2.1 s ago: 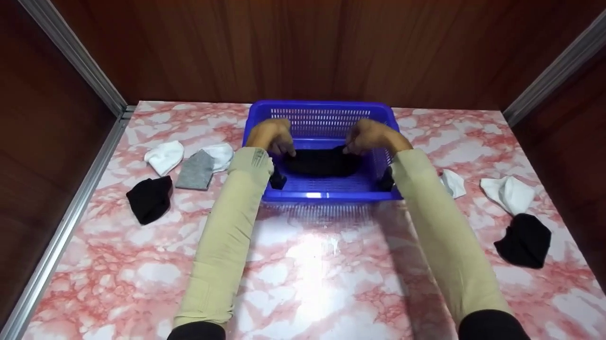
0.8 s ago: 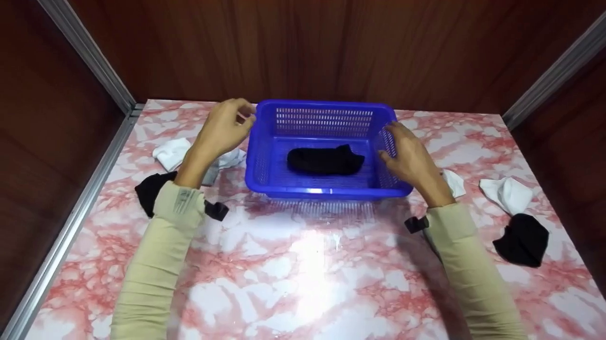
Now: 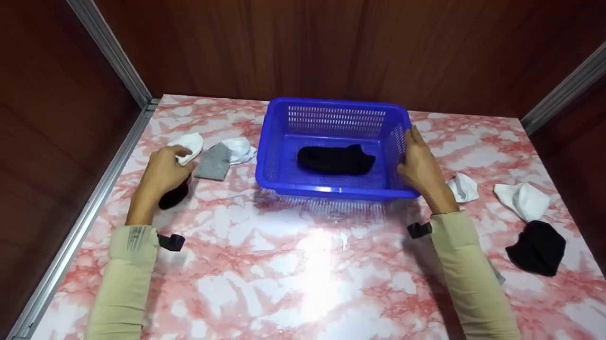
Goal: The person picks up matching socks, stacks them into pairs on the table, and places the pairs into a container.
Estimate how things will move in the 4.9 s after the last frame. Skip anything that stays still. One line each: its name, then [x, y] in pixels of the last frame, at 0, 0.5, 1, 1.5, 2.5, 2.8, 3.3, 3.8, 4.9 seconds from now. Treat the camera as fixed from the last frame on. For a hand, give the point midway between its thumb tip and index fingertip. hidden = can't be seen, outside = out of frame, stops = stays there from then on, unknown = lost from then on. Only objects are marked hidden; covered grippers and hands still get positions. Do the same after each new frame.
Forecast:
black ankle sock: [173, 196] [172, 189] [170, 192] [182, 194] [271, 225] [305, 238] [328, 256] [321, 251] [322, 245]
left hand: [198, 154] [185, 176] [184, 176] [198, 180] [290, 209] [319, 227] [335, 252] [320, 239] [326, 225]

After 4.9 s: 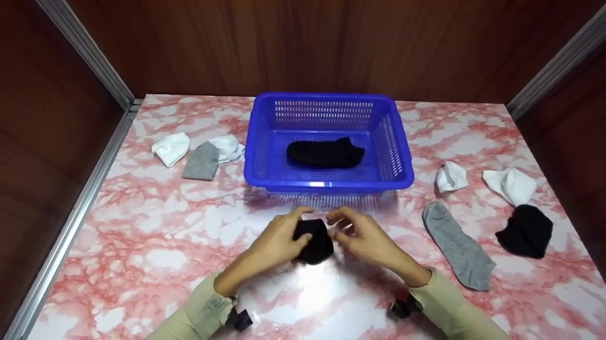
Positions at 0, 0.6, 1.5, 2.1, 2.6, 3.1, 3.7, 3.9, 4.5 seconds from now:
black ankle sock: [313, 241] [311, 239] [327, 245] stops
left hand: [317, 220] [314, 215] [307, 225] [311, 237] [316, 239] [318, 238] [313, 201] [302, 178] [277, 126]
right hand: [333, 224] [326, 240] [363, 238] [353, 238] [359, 243] [361, 244] [384, 221] [403, 211] [471, 189]

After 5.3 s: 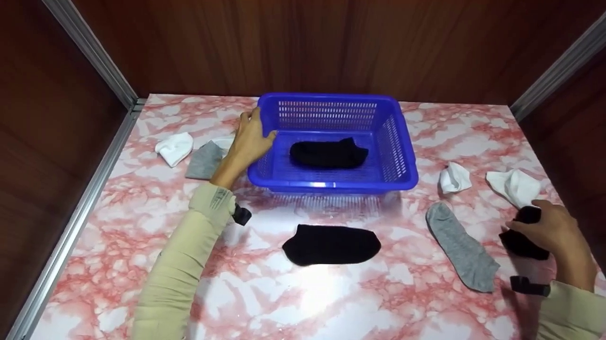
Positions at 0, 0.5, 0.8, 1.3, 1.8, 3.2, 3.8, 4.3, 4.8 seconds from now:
black ankle sock: [524, 234] [526, 234] [526, 231] [521, 224] [492, 220] [394, 237] [362, 247] [367, 252] [363, 240]
left hand: [271, 115] [265, 117] [265, 118] [264, 118] [264, 118] [345, 199] [359, 237] [362, 244] [349, 234]
right hand: [525, 210] [525, 215] [527, 216] [519, 211] [488, 204] [395, 215] [365, 219] [364, 223] [377, 211]

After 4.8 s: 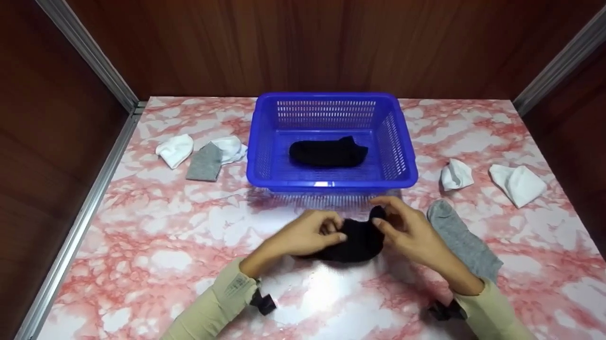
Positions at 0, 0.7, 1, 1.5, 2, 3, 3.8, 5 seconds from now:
black ankle sock: [317, 256] [317, 256] [317, 256] [317, 256] [317, 256] [334, 239] [337, 237] [334, 178]
black ankle sock: [356, 241] [341, 239] [342, 239] [335, 235] [335, 238] [338, 229] [339, 227] [338, 171]
left hand: [348, 233] [322, 228] [322, 225] [307, 225] [311, 228] [313, 218] [313, 216] [307, 160]
right hand: [376, 210] [379, 228] [381, 224] [371, 224] [371, 235] [378, 223] [380, 220] [387, 161]

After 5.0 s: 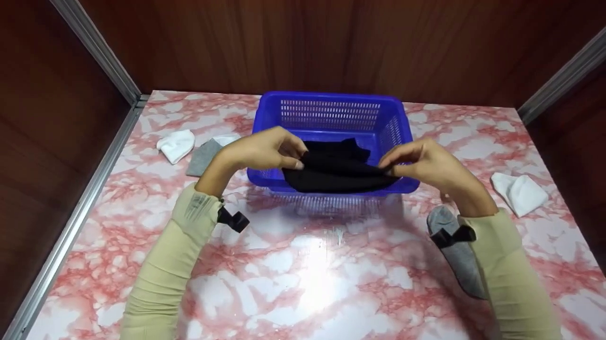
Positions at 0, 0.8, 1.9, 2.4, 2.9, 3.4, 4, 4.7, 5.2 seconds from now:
black ankle sock: [336, 181] [329, 151] [330, 130] [331, 152] [328, 155] hidden hidden hidden hidden
black ankle sock: [340, 173] [331, 142] [331, 123] [332, 145] [328, 150] stops
left hand: [309, 161] [304, 126] [310, 109] [310, 136] [307, 142] [305, 144] [306, 139] [292, 111] [260, 111]
right hand: [389, 165] [377, 135] [367, 121] [365, 130] [361, 146] [356, 154] [361, 137] [390, 122] [399, 123]

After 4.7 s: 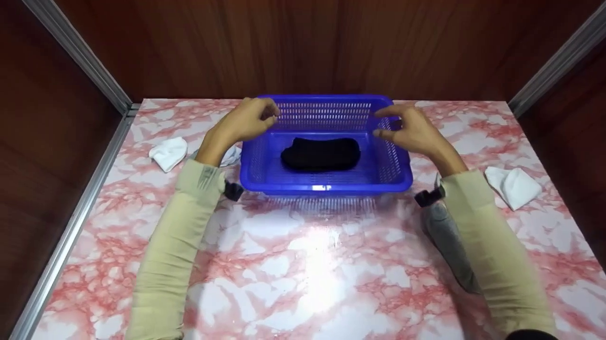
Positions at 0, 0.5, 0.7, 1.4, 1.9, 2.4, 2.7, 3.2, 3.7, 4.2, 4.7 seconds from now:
gray ankle sock: [199, 165] [199, 165] [199, 165] [203, 163] [202, 162] [201, 161] [203, 159] [211, 154] [233, 157] [271, 184] [297, 210]
left hand: [282, 115] [250, 116] [236, 123] [213, 150] [208, 158] [203, 160] [205, 157] [216, 152] [239, 153] [278, 175] [306, 204]
right hand: [381, 122] [390, 122] [392, 123] [395, 124] [395, 125] [394, 124] [394, 124] [394, 124] [394, 124] [394, 123] [398, 126]

